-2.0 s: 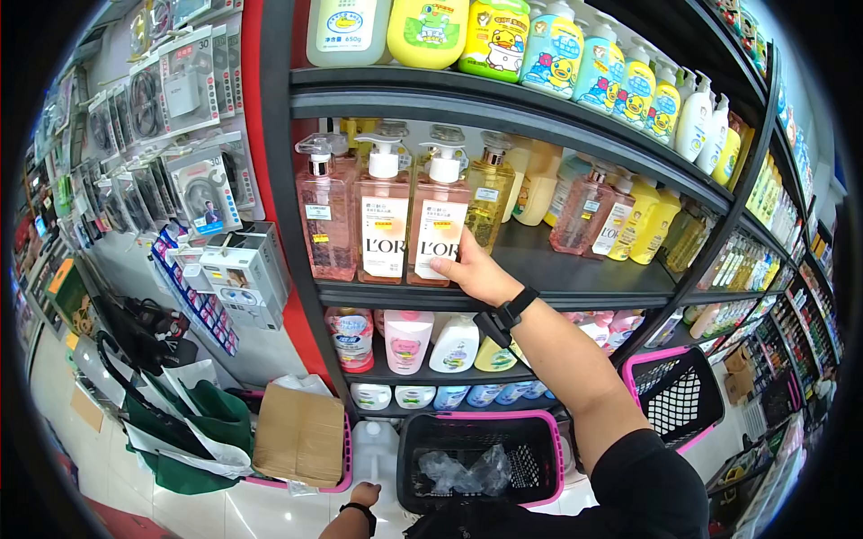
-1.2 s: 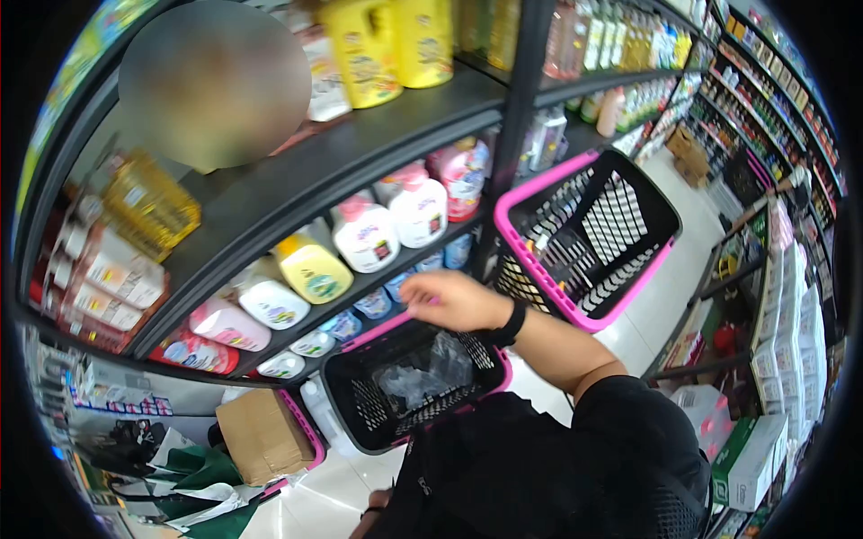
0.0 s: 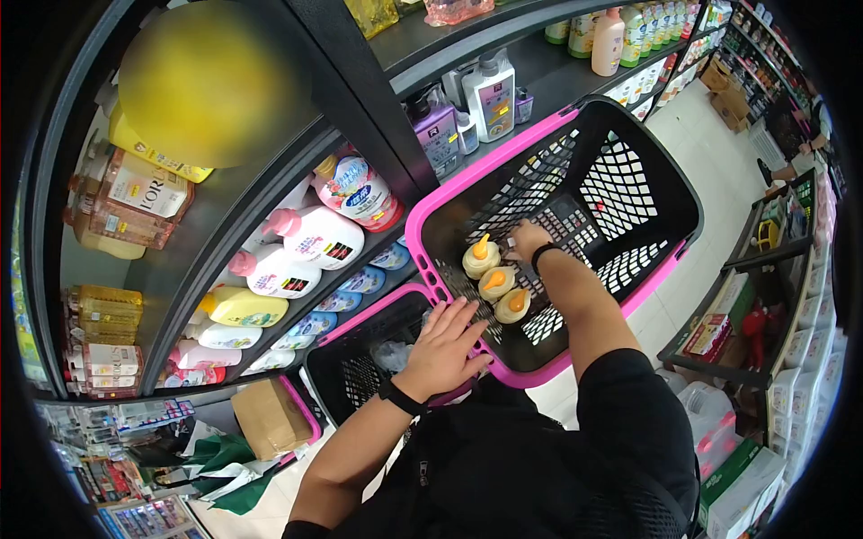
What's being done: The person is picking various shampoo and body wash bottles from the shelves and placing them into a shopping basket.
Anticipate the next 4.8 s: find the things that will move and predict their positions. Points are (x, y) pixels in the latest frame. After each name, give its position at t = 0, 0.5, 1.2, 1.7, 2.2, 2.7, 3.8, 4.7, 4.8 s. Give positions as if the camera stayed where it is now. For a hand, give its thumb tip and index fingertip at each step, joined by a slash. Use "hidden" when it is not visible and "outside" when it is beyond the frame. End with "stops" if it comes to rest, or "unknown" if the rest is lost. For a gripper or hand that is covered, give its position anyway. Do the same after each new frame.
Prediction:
pink L'Oreal pump bottle: hidden (487, 322) (194, 428) (109, 375) (111, 340) stops
left hand: (486, 358)/(484, 323) (475, 353)/(450, 292) (236, 448)/(203, 405) (148, 393)/(141, 380) (168, 380)/(140, 370) (172, 374)/(145, 364) (333, 446)/(325, 435) (405, 403)/(401, 393) (407, 410)/(403, 401)
right hand: (518, 248)/(515, 237) (521, 283)/(518, 260) (229, 446)/(203, 399) (119, 379)/(105, 349) (127, 352)/(116, 322) (129, 353)/(118, 321) (359, 358)/(360, 343) (482, 260)/(474, 246) (480, 262)/(474, 246)

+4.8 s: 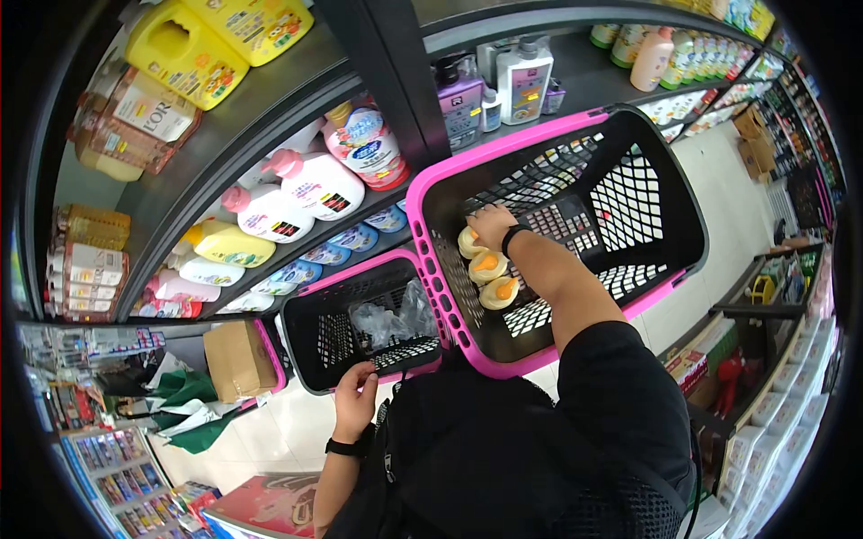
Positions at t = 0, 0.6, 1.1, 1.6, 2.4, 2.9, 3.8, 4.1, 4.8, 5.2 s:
cream jug with orange pump: (473, 241) (476, 234) (321, 383) (188, 305) (175, 52) (185, 38) (229, 11) (264, 45) (277, 67) (269, 53)
left hand: (374, 376)/(372, 367) (382, 350)/(376, 333) (403, 402)/(378, 287) (232, 341)/(210, 277) (190, 82)/(192, 44) (217, 70)/(202, 42) (266, 59)/(226, 26) (257, 52)/(237, 37) (259, 52)/(231, 25) (245, 59)/(221, 42)
right hand: (476, 242)/(473, 224) (478, 230)/(487, 211) (254, 393)/(254, 362) (166, 274)/(147, 166) (193, 94)/outside (216, 77)/outside (403, 187)/(394, 152) (514, 221)/(511, 205) (498, 275)/(494, 258) (498, 277)/(500, 261)

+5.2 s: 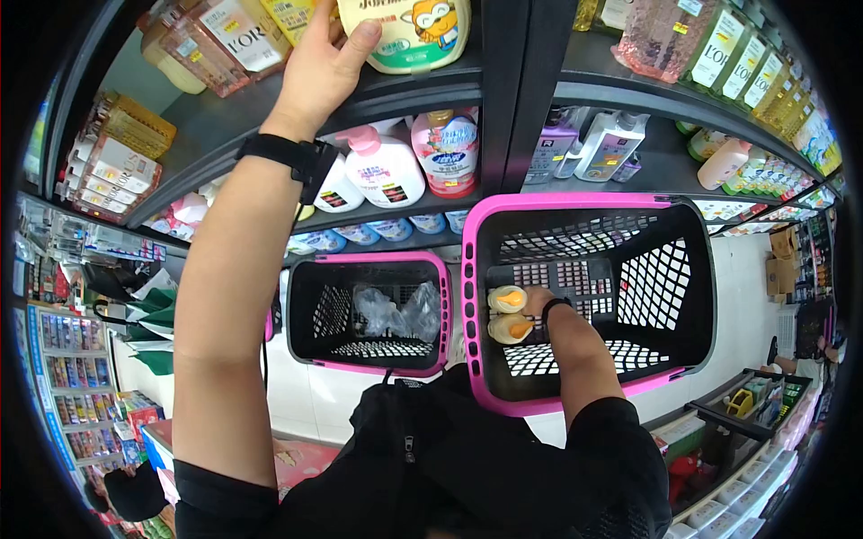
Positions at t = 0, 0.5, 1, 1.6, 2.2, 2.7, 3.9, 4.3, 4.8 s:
cream jug with orange pump: (409, 30) outside outside outside outside outside outside outside outside
cream jug with orange pump: (507, 299) (565, 293) (294, 343) (140, 155) (218, 36) (233, 21) (277, 6) (279, 4) (287, 4)
left hand: (381, 23)/outside (316, 129)/(274, 87) (343, 339)/(329, 230) (173, 184)/(182, 118) (232, 70)/(241, 26) (254, 70)/(248, 26) (277, 48)/(272, 14) (277, 48)/(268, 17) (267, 62)/(239, 41)
right hand: (515, 314)/(521, 299) (568, 304)/(571, 289) (423, 329)/(435, 212) (186, 194)/(219, 87) (239, 109)/(296, 0) (260, 92)/outside (359, 44)/outside (448, 210)/(450, 179) (549, 326)/(548, 303)

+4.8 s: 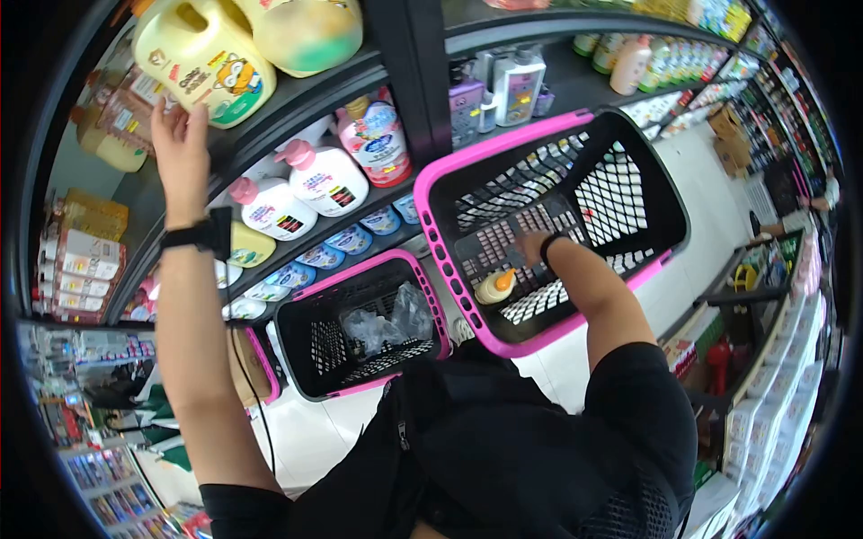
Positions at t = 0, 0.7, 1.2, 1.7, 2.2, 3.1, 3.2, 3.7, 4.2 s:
cream jug with orange pump: (495, 287) (494, 289) (455, 297) (117, 392) (70, 266) (95, 166) (99, 164) (132, 140) (135, 134)
left hand: (200, 104)/(170, 96) (350, 416)/(344, 412) (332, 352)/(326, 333) (210, 349)/(177, 267) (111, 241)/(110, 205) (145, 168)/(119, 145) (151, 164)/(124, 141) (162, 165)/(141, 135) (160, 162)/(139, 137)
right hand: (530, 268)/(520, 250) (512, 301)/(504, 279) (518, 278)/(499, 243) (157, 263)/(166, 238) (122, 256)/(131, 187) (162, 193)/(160, 129) (180, 203)/(165, 150) (377, 351)/(366, 325) (473, 350)/(484, 332)

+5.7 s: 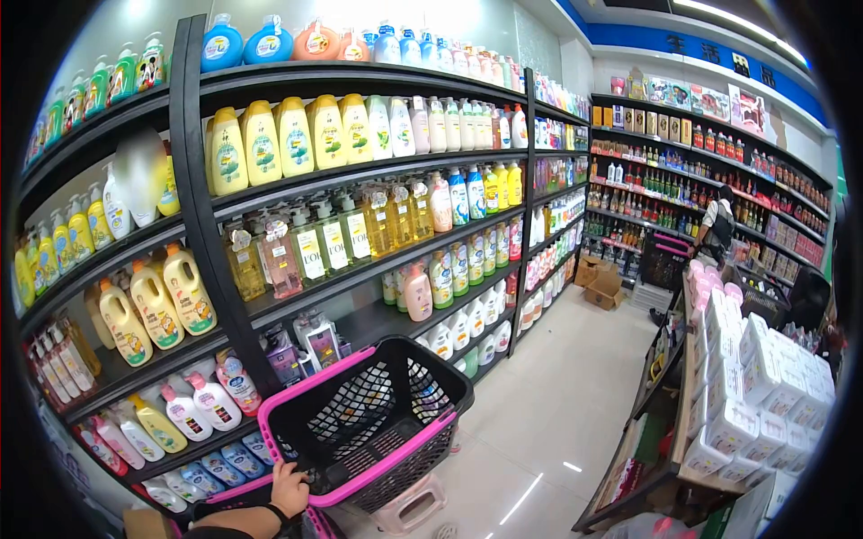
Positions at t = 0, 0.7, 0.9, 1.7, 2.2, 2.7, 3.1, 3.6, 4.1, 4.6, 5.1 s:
clear pink bottle with wrapped pump: (279, 259) (279, 259) (279, 259) (279, 259) (279, 259) (278, 259) (328, 337) (323, 373) (345, 418) (331, 455) (330, 449)

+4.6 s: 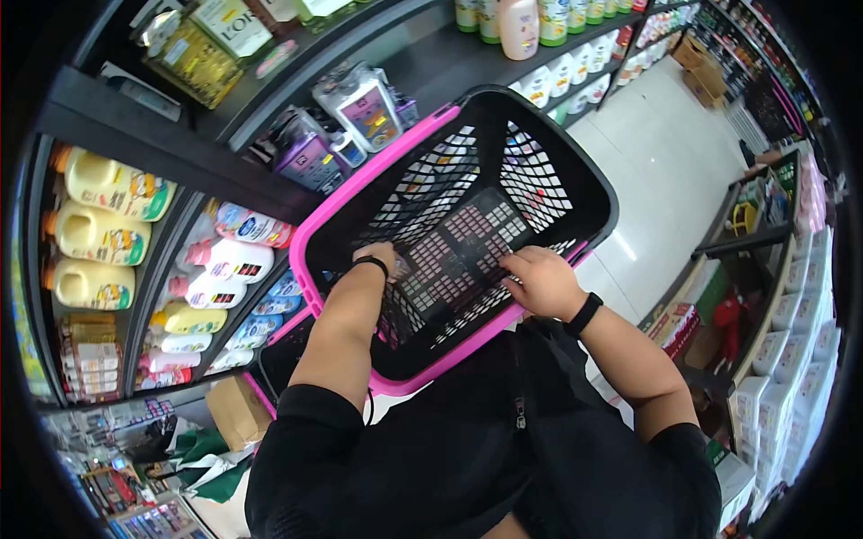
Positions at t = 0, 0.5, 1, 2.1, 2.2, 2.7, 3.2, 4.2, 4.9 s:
green L'Oreal pump bottle: outside outside outside (476, 198) (455, 214) (418, 276) hidden hidden (423, 281)
left hand: (392, 269)/(387, 256) (392, 273)/(381, 250) outside (512, 248)/(444, 173) (463, 261)/(355, 177) (405, 270)/(395, 253) (403, 278)/(403, 273) (396, 274)/(396, 268) outside
right hand: (510, 281)/(506, 266) (506, 284)/(507, 276) (555, 249)/(553, 235) (497, 222)/(454, 153) (465, 242)/(439, 181) (426, 287)/(419, 245) (485, 292)/(481, 266) (513, 287)/(518, 285) (599, 220)/(599, 210)

